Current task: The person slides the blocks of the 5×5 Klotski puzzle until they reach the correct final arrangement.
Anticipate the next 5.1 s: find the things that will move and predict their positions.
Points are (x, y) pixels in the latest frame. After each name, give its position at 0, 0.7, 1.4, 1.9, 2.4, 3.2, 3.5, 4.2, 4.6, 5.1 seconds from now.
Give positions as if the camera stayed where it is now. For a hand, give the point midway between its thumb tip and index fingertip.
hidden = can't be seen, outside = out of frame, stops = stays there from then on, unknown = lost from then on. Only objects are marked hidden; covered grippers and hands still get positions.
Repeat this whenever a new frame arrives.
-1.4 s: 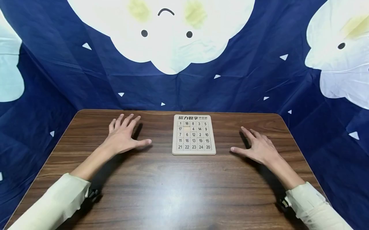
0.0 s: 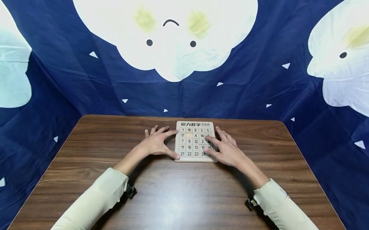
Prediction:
number 2 tile: (203, 141) (202, 139) (202, 136) stops
number 8 tile: (195, 130) (195, 130) (195, 130) (195, 130) (195, 130) (195, 130) (195, 130) (197, 136) (203, 135) hidden
number 14 tile: (202, 135) (196, 136) (196, 135) (196, 135) (196, 141) stops
right hand: (201, 143) (191, 142) (195, 140) (197, 143) (189, 144) (195, 136) (191, 135) (192, 137) (194, 138) (190, 139)

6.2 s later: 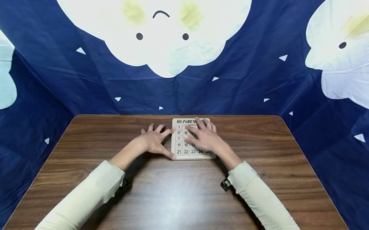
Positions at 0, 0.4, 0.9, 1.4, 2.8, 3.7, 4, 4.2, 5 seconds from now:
number 2 tile: (193, 128) (192, 127) (192, 127) (192, 127) (192, 127) (185, 127) stops
right hand: (182, 131) (186, 131) (191, 135) (188, 137) (184, 132) (180, 134) (183, 136) (179, 136) unknown

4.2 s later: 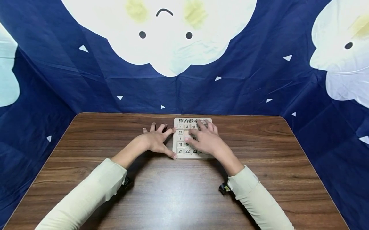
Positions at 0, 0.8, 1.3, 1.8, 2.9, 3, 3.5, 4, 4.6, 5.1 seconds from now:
number 8 tile: (200, 127) (200, 127) (200, 127) (200, 127) (200, 127) (200, 127) hidden hidden (194, 127) (193, 131)
number 17 tile: (180, 132) (180, 132) (180, 132) (180, 132) (189, 133) (193, 133) hidden hidden (194, 132) (194, 132)
number 18 tile: (194, 127) hidden hidden (193, 127) (187, 127) (187, 127) (187, 132) stops

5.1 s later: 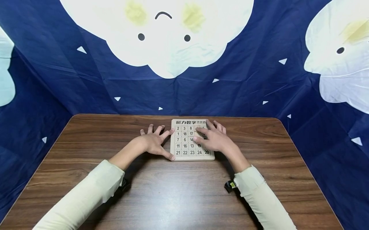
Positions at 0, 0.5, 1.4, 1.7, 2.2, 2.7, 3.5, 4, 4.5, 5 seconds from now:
right hand: (190, 134) (191, 138) (180, 133) (185, 133) (179, 133) (173, 134) (201, 134) (193, 143) (171, 147) (174, 140)

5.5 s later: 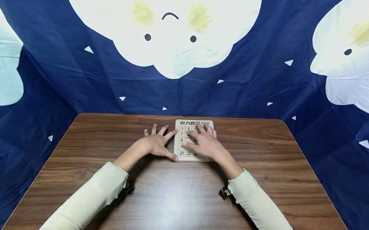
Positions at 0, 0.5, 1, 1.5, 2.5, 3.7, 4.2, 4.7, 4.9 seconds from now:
right hand: (180, 140) (176, 140) (178, 145) (180, 141) (201, 144) (181, 141) (187, 139) (195, 143) (194, 146)

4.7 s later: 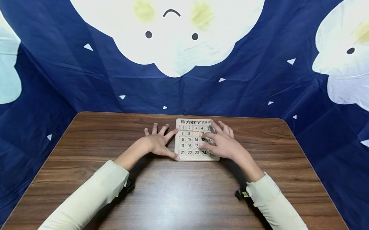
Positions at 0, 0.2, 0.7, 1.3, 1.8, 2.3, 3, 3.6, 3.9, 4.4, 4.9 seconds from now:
right hand: (196, 142) (195, 145) (199, 139) (197, 146) (194, 144) (192, 147) (197, 145) (200, 145) (203, 145) (198, 145) (200, 141)

